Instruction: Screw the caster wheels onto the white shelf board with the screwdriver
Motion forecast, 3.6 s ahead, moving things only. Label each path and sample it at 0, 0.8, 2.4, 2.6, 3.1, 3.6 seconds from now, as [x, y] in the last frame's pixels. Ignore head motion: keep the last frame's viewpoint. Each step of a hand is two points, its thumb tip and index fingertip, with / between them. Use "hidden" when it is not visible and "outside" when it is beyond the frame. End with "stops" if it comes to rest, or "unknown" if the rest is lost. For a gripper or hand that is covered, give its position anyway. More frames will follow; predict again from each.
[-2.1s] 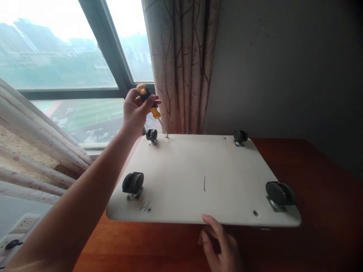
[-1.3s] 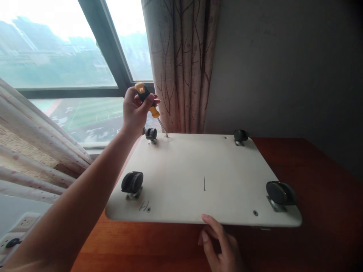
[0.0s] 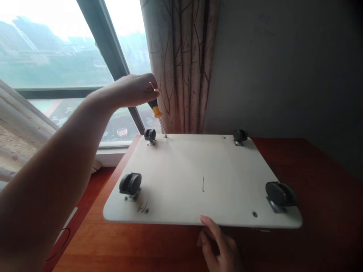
left hand: [155, 100]/[155, 92] [164, 98]/[156, 93] [159, 99]/[162, 86] [162, 95]/[163, 84] [156, 92]/[160, 76] [160, 98]/[156, 77]

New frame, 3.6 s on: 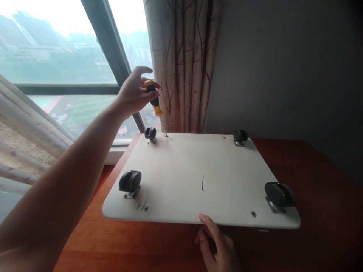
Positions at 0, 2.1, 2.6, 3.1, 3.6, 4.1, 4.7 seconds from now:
left hand: [161, 96]/[157, 75] [166, 98]/[163, 88] unknown

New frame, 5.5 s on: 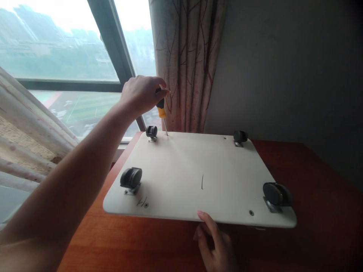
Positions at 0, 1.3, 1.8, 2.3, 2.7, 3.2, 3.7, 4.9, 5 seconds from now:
yellow and black screwdriver: [161, 108] [161, 109] [159, 109] [163, 110] [162, 110] [160, 109] [160, 109] [212, 253] [217, 258]
left hand: [171, 91]/[166, 89] [169, 95]/[165, 86] [169, 97]/[157, 92] [169, 98]/[171, 90] [169, 98]/[170, 90] [167, 97]/[165, 91] [163, 96]/[153, 91] outside outside
right hand: [201, 233]/[197, 215] [201, 234]/[197, 215] [200, 234]/[196, 215] [201, 234]/[198, 216] [201, 234]/[198, 215] [201, 234]/[198, 214] [201, 234]/[198, 215] [211, 269]/[199, 239] outside/[204, 244]

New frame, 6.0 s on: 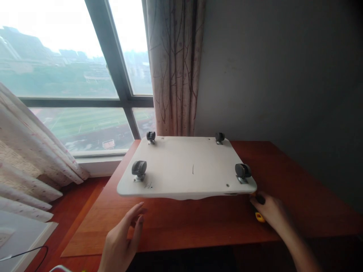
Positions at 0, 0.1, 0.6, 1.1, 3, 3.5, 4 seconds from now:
yellow and black screwdriver: [255, 203] [255, 203] [253, 202] [252, 201] [247, 198] stops
white shelf board with caster wheels: [187, 165] [187, 165] [187, 165] [187, 165] [188, 163] [190, 143] [188, 158]
left hand: [142, 219]/[142, 205] [141, 219]/[142, 205] [142, 219]/[144, 206] [141, 220]/[142, 204] [140, 154]/[142, 157] [123, 149]/[119, 149] [130, 163]/[133, 155]
right hand: [251, 196]/[253, 201] [249, 196]/[251, 199] [247, 196]/[249, 198] [244, 196]/[250, 197] [232, 156]/[231, 158] [248, 151]/[249, 150] [243, 163]/[237, 157]

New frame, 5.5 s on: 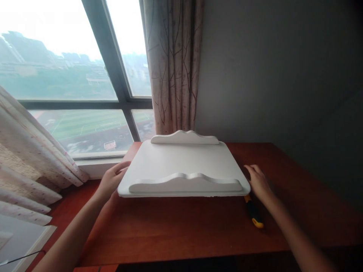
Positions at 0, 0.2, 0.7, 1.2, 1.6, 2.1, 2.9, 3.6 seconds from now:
yellow and black screwdriver: [250, 206] [251, 206] [262, 185] [194, 163] [245, 153] stops
white shelf board with caster wheels: [184, 165] [185, 165] [185, 166] [183, 165] [184, 167] [192, 161] [235, 155] [240, 155]
left hand: [131, 167]/[131, 163] [131, 170]/[132, 166] [130, 171]/[132, 166] [130, 170]/[132, 166] [130, 171]/[132, 166] [141, 166]/[144, 161] [190, 159]/[192, 156] [183, 162]/[184, 176]
right hand: [247, 175]/[242, 166] [247, 190]/[246, 184] [255, 173]/[253, 170] [190, 158]/[191, 152] [204, 153]/[205, 149] [249, 172]/[245, 167] [289, 163]/[284, 163] [265, 179]/[263, 187]

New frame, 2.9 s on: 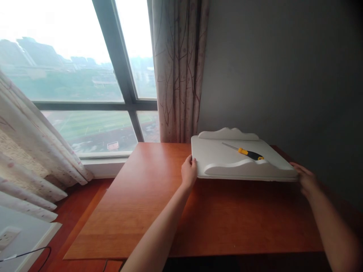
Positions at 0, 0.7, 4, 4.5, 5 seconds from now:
left hand: [194, 159]/[196, 156] [188, 162]/[188, 175] unknown
right hand: [293, 165]/[288, 165] [269, 179]/[267, 188] [198, 192]/[189, 180] stops

